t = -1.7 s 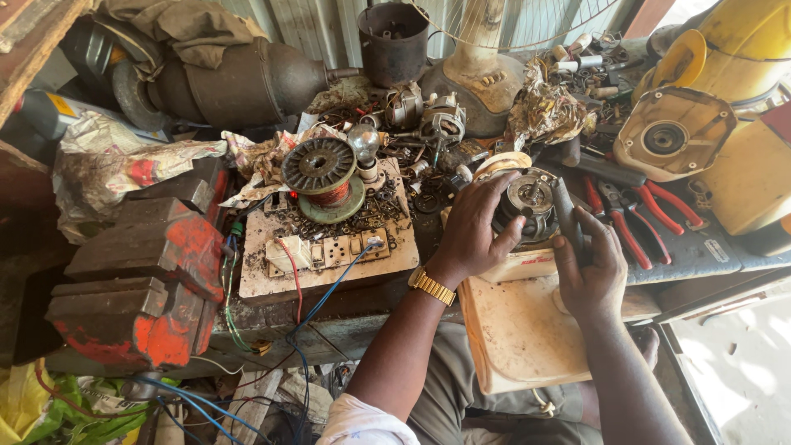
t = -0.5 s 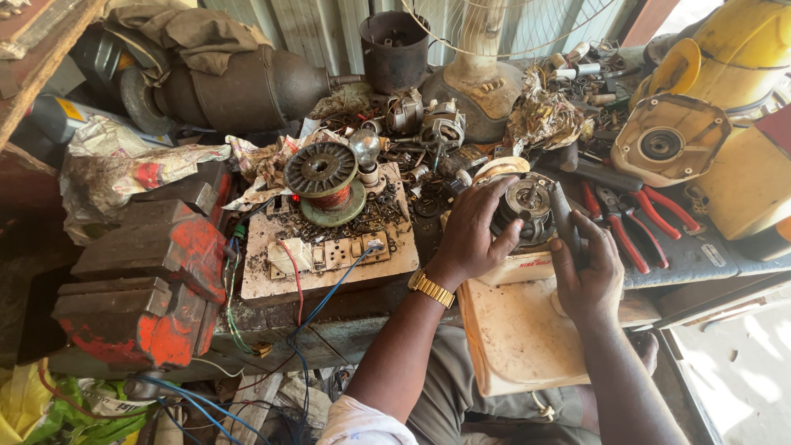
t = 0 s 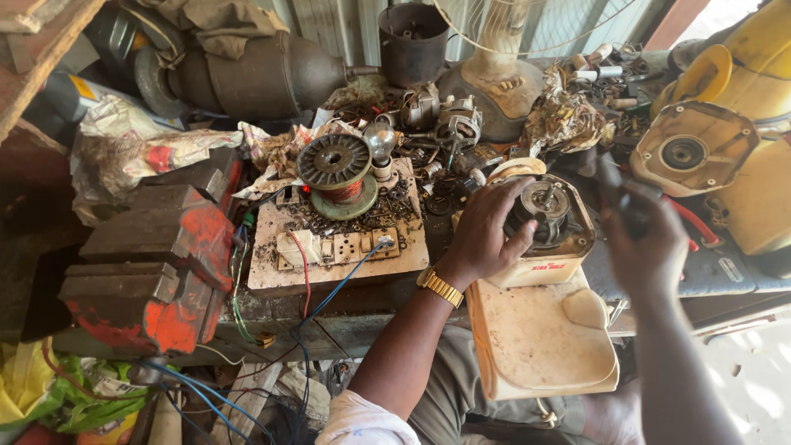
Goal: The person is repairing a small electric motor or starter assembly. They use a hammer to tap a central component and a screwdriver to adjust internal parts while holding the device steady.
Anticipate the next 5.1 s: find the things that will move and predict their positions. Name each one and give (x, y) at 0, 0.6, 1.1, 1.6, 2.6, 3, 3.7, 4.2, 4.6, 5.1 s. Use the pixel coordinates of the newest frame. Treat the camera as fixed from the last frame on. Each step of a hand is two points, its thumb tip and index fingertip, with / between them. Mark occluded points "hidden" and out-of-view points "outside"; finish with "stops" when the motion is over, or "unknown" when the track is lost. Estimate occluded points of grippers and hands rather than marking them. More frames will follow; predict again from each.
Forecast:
left hand: (533, 223)/(529, 177) (528, 216)/(525, 174) (549, 191)/(543, 173) (539, 186)/(532, 178) (531, 180)/(535, 175) stops
right hand: (607, 212)/(628, 191) (547, 222)/(552, 179) (566, 224)/(586, 195) (564, 224)/(585, 200) (587, 232)/(583, 205) (586, 233)/(584, 206) (588, 233)/(587, 208) (586, 234)/(583, 206) stops

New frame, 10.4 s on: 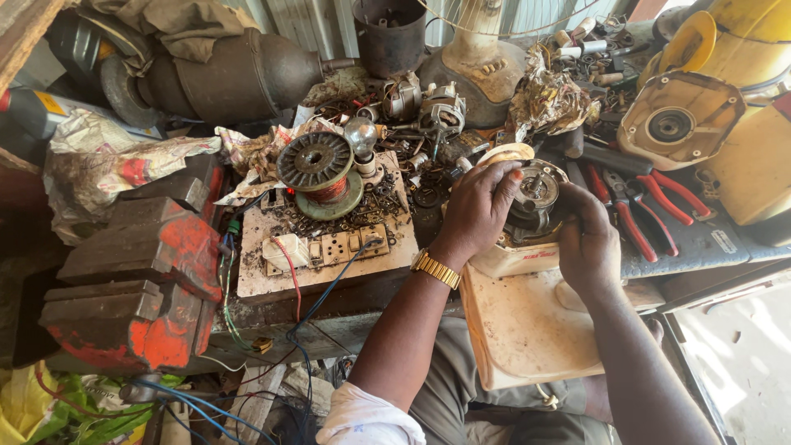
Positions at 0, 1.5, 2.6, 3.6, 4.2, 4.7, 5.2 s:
cream mixer base with exposed motor: (531, 214) (524, 222) hidden (518, 220) (514, 195) (515, 209) (516, 215)
left hand: (519, 174)/(518, 165) (554, 222)/(523, 167) unknown

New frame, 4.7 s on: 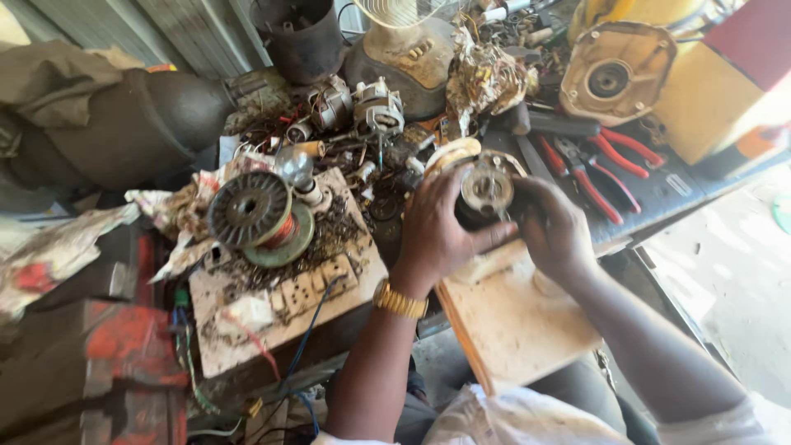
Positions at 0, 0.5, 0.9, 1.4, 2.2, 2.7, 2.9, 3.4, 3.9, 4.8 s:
left hand: (513, 229)/(467, 162) (514, 233)/(472, 168) (512, 233)/(472, 170) (512, 228)/(474, 166) (503, 225)/(466, 158) (504, 221)/(465, 160) (503, 220)/(466, 157) (503, 225)/(465, 159) (503, 225)/(465, 163) (622, 310)/(625, 300)
right hand: (531, 211)/(523, 182) (533, 212)/(520, 184) (524, 206)/(518, 185) (535, 211)/(538, 187) (538, 177)/(551, 163) (542, 190)/(554, 176) (546, 192)/(555, 171) (563, 155)/(575, 134) (511, 167)/(516, 154) (519, 165)/(517, 147)

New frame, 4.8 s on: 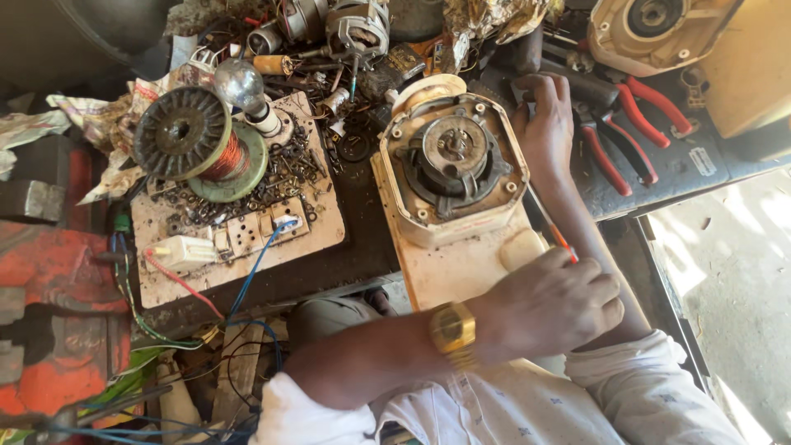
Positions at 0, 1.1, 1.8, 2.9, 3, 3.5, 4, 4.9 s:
long screwdriver with red handle: (559, 237) (518, 323) (509, 288) (502, 289) stops
left hand: (600, 316)/(609, 304) (483, 350)/(456, 273) (434, 242)/(401, 188) (435, 240)/(401, 185) (434, 241)/(400, 185) (432, 242)/(400, 186) (432, 243)/(398, 186) (437, 235)/(398, 177)
right hand: (525, 107)/(524, 82) (497, 320)/(503, 309) (498, 320)/(505, 307) (493, 326)/(491, 313) (494, 325)/(490, 314) (498, 328)/(488, 315) (492, 323)/(487, 304) (494, 317)/(486, 295)

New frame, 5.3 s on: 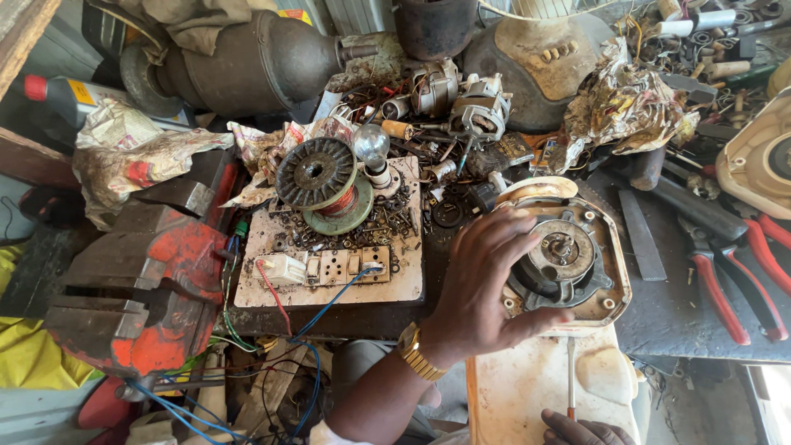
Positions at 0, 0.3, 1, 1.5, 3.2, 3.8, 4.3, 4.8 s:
cream mixer base with exposed motor: (555, 261) (556, 261) (554, 261) (558, 265) (533, 272) (533, 268) stops
small screwdriver with red insulated shaft: hidden hidden hidden hidden (780, 265) (613, 241) (620, 232) (627, 230)
left hand: (565, 322)/(532, 236) (571, 310)/(534, 224) (566, 306)/(534, 225) (572, 303)/(541, 225) (564, 299)/(529, 217) stops
right hand: (558, 431)/(554, 400) (559, 429)/(555, 397) (565, 424)/(559, 387) (691, 295)/(688, 240) outside (644, 258)/(624, 209) (664, 258)/(633, 197) (673, 248)/(635, 194)

